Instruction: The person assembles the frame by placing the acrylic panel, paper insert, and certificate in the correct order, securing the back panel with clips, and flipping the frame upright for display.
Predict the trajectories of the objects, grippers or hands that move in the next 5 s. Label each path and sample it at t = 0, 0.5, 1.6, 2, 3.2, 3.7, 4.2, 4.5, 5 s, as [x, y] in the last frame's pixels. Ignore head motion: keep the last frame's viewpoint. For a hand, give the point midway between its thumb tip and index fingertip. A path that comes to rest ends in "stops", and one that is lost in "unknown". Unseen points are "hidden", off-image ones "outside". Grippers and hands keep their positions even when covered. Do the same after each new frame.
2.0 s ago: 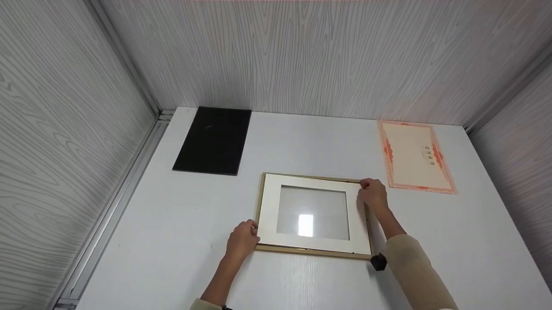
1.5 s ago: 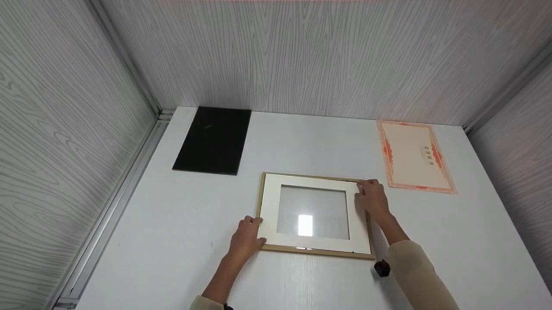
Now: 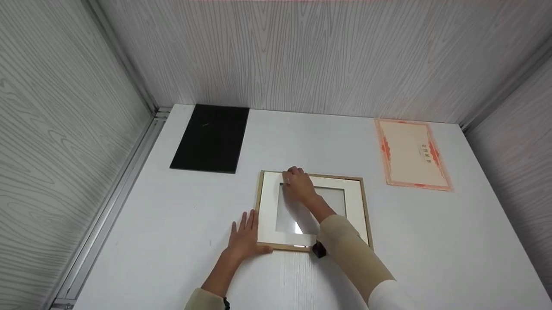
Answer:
orange-bordered certificate: [411, 153] [411, 153] [411, 153] [414, 153] [404, 163] [406, 165] [396, 169] [399, 171] [404, 173]
right hand: [280, 175] [278, 178] [386, 173] [422, 178] [425, 196] [430, 198] [427, 199] [436, 195] [451, 189]

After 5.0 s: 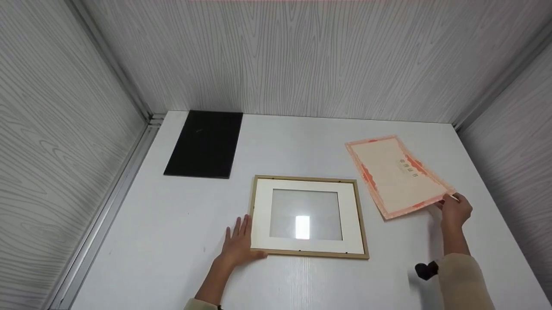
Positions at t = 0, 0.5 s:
right hand: [444, 189] [454, 172]

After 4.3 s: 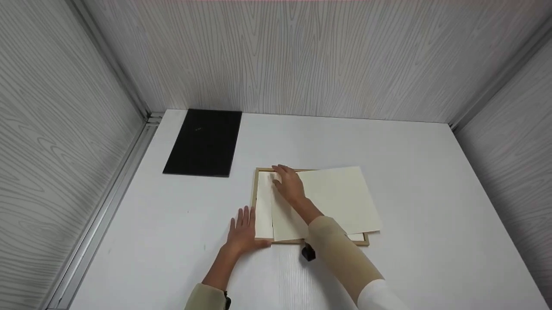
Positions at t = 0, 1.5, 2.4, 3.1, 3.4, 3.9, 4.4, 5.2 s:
wooden picture frame: [309, 206] [309, 206] [309, 206] [309, 206] [309, 206] [307, 204] [308, 198] [310, 188]
orange-bordered certificate: [323, 203] [320, 203] [308, 205] [307, 205] [307, 205] [307, 204] [308, 198] [310, 188]
right hand: [270, 170] [371, 194] [356, 204] [352, 207] [350, 205] [346, 209] [349, 212] unknown

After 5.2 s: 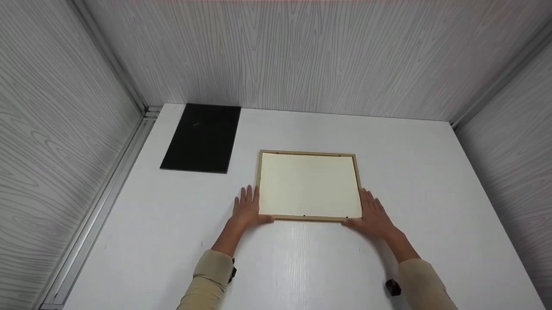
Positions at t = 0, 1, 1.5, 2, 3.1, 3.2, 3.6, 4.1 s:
black back panel: [203, 138] [203, 137] [205, 142] [209, 158] stops
left hand: [262, 198] [213, 165] [216, 170] [213, 191] [173, 188] stops

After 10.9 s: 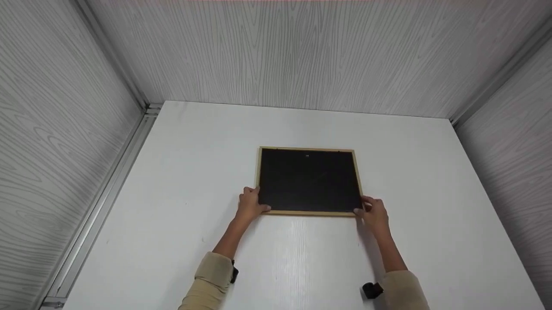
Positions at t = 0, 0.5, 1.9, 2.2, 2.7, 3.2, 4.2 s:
left hand: [261, 193] [262, 193] [262, 195] [262, 194] [263, 197] [264, 199] [259, 157]
right hand: [356, 199] [355, 200] [353, 199] [355, 199] [353, 197] [345, 196] [333, 211]

